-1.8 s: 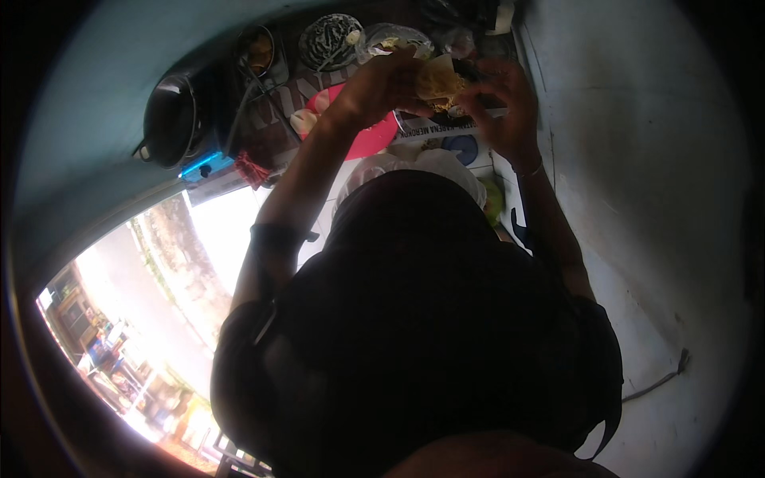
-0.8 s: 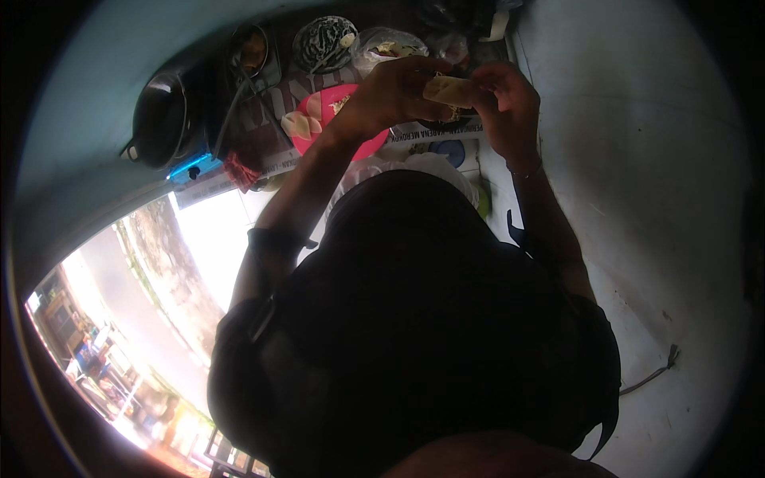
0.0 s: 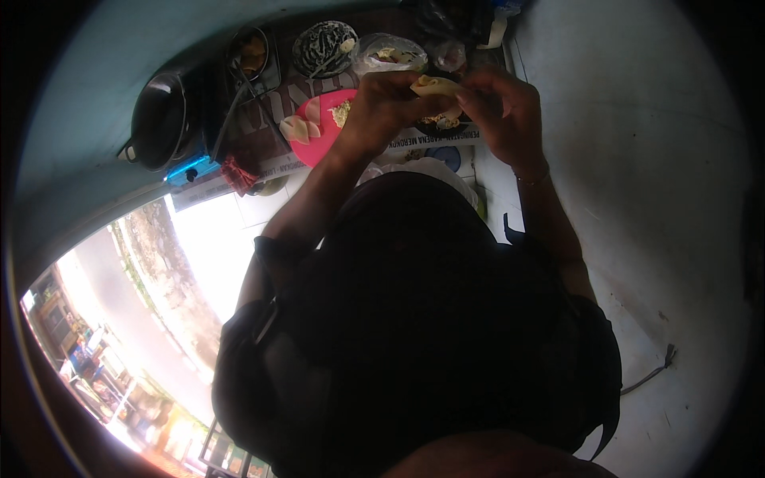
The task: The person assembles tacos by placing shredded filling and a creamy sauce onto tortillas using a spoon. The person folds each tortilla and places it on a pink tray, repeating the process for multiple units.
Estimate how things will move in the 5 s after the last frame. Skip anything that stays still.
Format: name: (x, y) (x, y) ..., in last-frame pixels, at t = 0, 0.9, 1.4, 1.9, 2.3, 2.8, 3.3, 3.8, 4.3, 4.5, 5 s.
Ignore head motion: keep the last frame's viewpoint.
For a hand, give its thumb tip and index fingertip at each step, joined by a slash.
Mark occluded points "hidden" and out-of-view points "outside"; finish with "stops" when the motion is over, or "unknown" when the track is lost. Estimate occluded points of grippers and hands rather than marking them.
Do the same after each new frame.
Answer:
noodle-filled tortilla wrapper: (436, 87) (435, 88) (436, 82) (443, 78) (438, 75) (435, 72) (437, 72) (443, 73) stops
left hand: (446, 103)/(445, 94) (439, 94)/(442, 84) (444, 98)/(444, 88) (445, 99)/(446, 85) (441, 95)/(441, 79) (434, 96)/(435, 78) (447, 97)/(450, 84) (451, 97)/(454, 84) (446, 92)/(451, 81) (443, 86)/(449, 76) (445, 86)/(451, 77)
right hand: (459, 96)/(462, 86) (465, 90)/(468, 86) (468, 91)/(469, 86) (470, 93)/(477, 83) (464, 91)/(472, 81) (460, 88)/(470, 81) (465, 88)/(475, 81) (465, 90)/(473, 81) (465, 91)/(474, 79) (475, 96)/(484, 79) (474, 96)/(486, 82)

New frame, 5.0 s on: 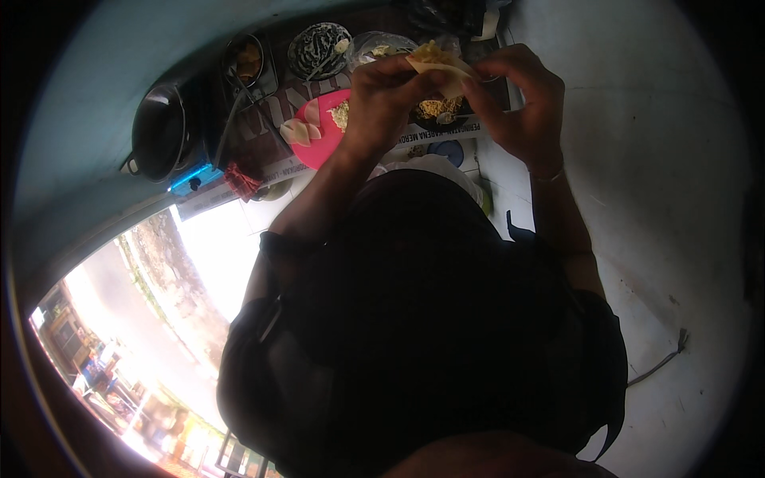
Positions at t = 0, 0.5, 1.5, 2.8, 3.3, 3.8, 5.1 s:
noodle-filled tortilla wrapper: (440, 65) (433, 76) (378, 93) (283, 118) (226, 138) (226, 136) (240, 129)
left hand: (439, 78)/(444, 69) (438, 88)/(441, 78) (357, 101)/(379, 85) (280, 124)/(289, 111) (215, 145)/(231, 133) (221, 141)/(228, 135) (230, 137)/(243, 125)
right hand: (468, 86)/(479, 71) (466, 84)/(473, 79) (433, 88)/(429, 76) (349, 110)/(347, 101) (320, 87)/(316, 72) (330, 60)/(332, 58) (343, 54)/(344, 58)

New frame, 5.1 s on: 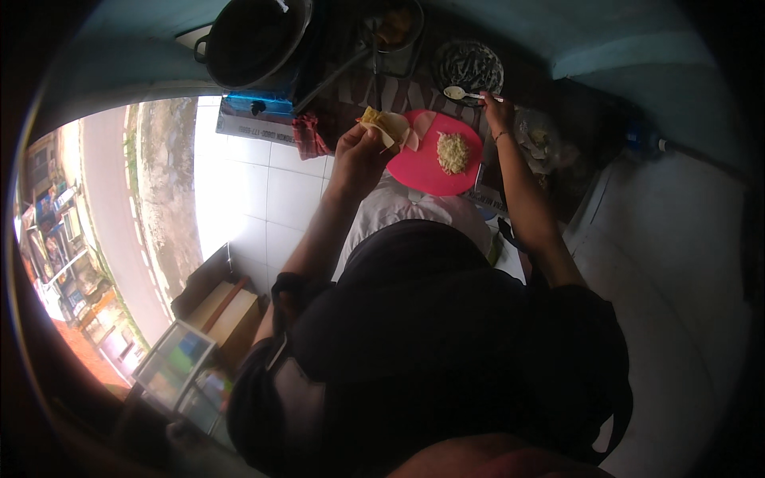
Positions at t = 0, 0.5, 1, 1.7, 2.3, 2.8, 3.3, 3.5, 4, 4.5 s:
noodle-filled tortilla wrapper: (384, 125) (413, 101) (448, 105) (452, 117) (456, 139) (475, 144) (491, 138) (487, 137) (490, 128) (481, 126)
sauce-coated spoon: (471, 94) (498, 89) (542, 150) (572, 172) (566, 185) (586, 201) (614, 180) (604, 174) (626, 187) (622, 197)
left hand: (369, 127)/(387, 121) (396, 104)/(412, 100) (425, 106)/(453, 102) (414, 116)/(460, 104) (416, 119)/(473, 132) (430, 122)/(480, 134) (459, 136)/(492, 127) (457, 138)/(492, 129) (455, 128)/(495, 120) (444, 133)/(493, 114)
right hand: (485, 91)/(481, 93) (559, 129)/(545, 108) (581, 227)/(576, 208) (582, 289)/(598, 253) (575, 279)/(592, 252) (599, 287)/(610, 257) (636, 293)/(653, 251) (639, 282)/(648, 246) (640, 310)/(651, 270) (628, 334)/(639, 295)

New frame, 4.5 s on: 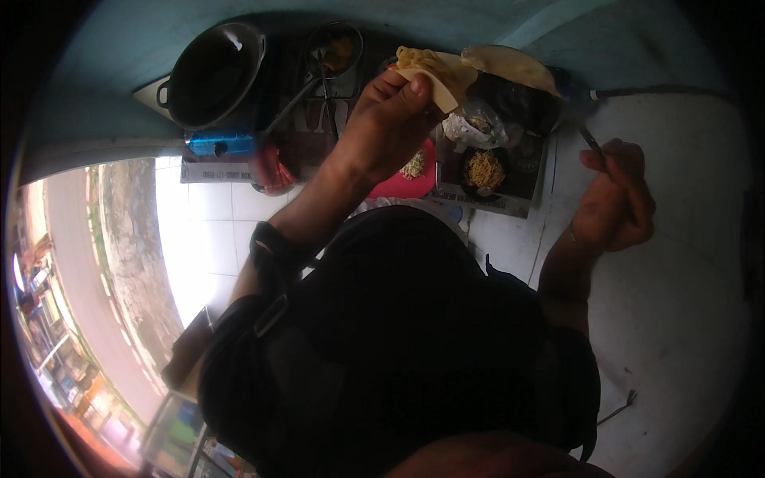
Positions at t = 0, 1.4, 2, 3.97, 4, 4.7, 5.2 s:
noodle-filled tortilla wrapper: (436, 75) (410, 63) (410, 51) (341, 40) (339, 39) (330, 25) (332, 55)
sauce-coated spoon: (558, 98) (542, 58) (530, 63) (459, 105) (459, 106) (457, 90) (478, 48)
left hand: (411, 83)/(443, 68) (393, 69)/(413, 55) (401, 55)/(414, 43) (355, 57)/(343, 30) (358, 54)/(340, 29) (366, 26)/(318, 18) (321, 67)/(329, 37)
right hand: (615, 186)/(606, 152) (605, 131)/(596, 103) (593, 140)/(579, 109) (495, 208)/(497, 188) (491, 208)/(491, 189) (461, 200)/(463, 183) (506, 102)/(499, 87)

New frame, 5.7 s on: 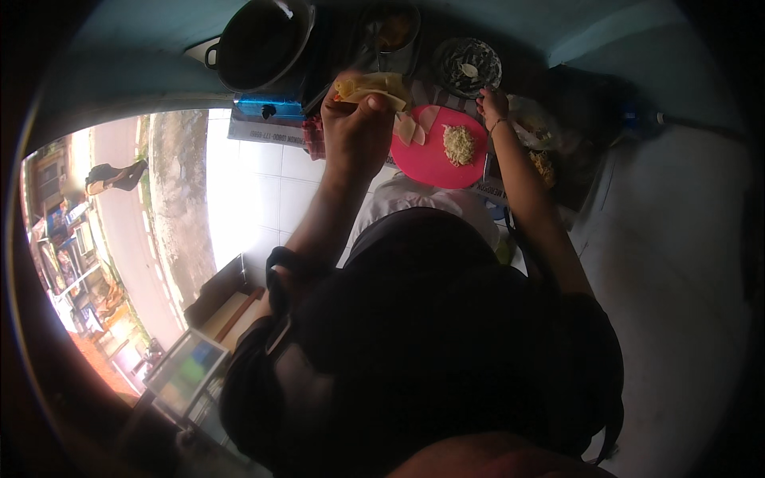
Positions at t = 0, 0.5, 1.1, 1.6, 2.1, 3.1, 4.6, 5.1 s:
noodle-filled tortilla wrapper: (372, 88) (416, 97) (440, 117) (456, 122) (534, 159) (574, 166) (545, 168) (547, 168)
metal spoon: hidden (526, 193) (526, 193) (526, 193) (537, 199) (627, 243) (607, 253) (604, 257)
left hand: (368, 97)/(372, 85) (424, 111)/(439, 99) (448, 134)/(444, 113) (465, 138)/(464, 124) (532, 166)/(537, 154) (567, 180)/(582, 159) (535, 183)/(554, 159) (539, 187)/(558, 157)
right hand: (486, 86)/(482, 86) (466, 154)/(469, 147) (476, 167)/(490, 160) (501, 175)/(510, 175) (545, 200)/(545, 200) (634, 265)/(630, 255) (630, 273)/(636, 264) (628, 311)/(629, 305)

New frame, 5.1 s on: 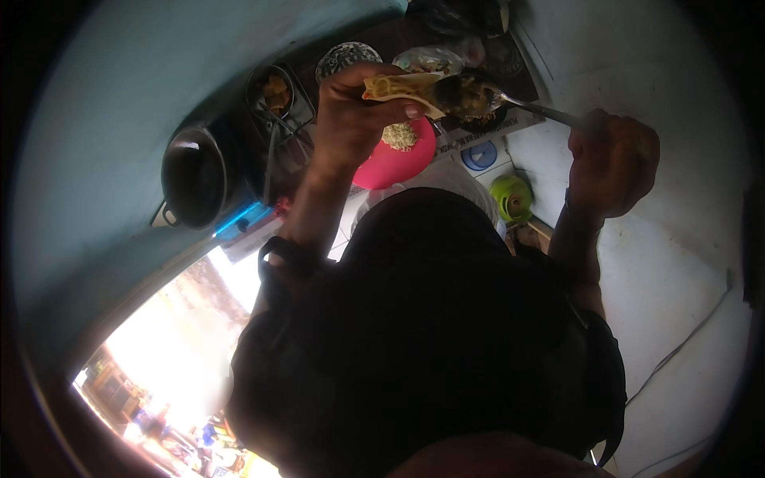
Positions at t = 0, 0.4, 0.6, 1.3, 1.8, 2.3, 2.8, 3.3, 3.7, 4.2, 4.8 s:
noodle-filled tortilla wrapper: (403, 90) (396, 77) (394, 74) (399, 72) (407, 74) (437, 77) (429, 94) (415, 91) (405, 91) (384, 98) (387, 109)
metal spoon: (519, 103) (509, 118) (504, 113) (499, 93) (508, 106) hidden hidden hidden hidden (448, 101) (448, 101)
left hand: (413, 109)/(403, 74) (410, 93)/(397, 63) (411, 88)/(395, 58) (415, 85)/(402, 61) (426, 85)/(415, 71) (455, 92)/(441, 68) (447, 121)/(431, 85) (429, 117)/(407, 52) (418, 112)/(384, 38) (402, 118)/(358, 45) (406, 128)/(359, 53)
right hand: (607, 128)/(601, 120) (565, 165)/(566, 172) (564, 178)/(566, 176) (523, 96)/(522, 95) (514, 112)/(515, 108) (489, 101)/(487, 65) (451, 110)/(457, 86) (447, 103)/(455, 83) (436, 104)/(441, 80) (415, 107)/(414, 79) (415, 119)/(417, 90)

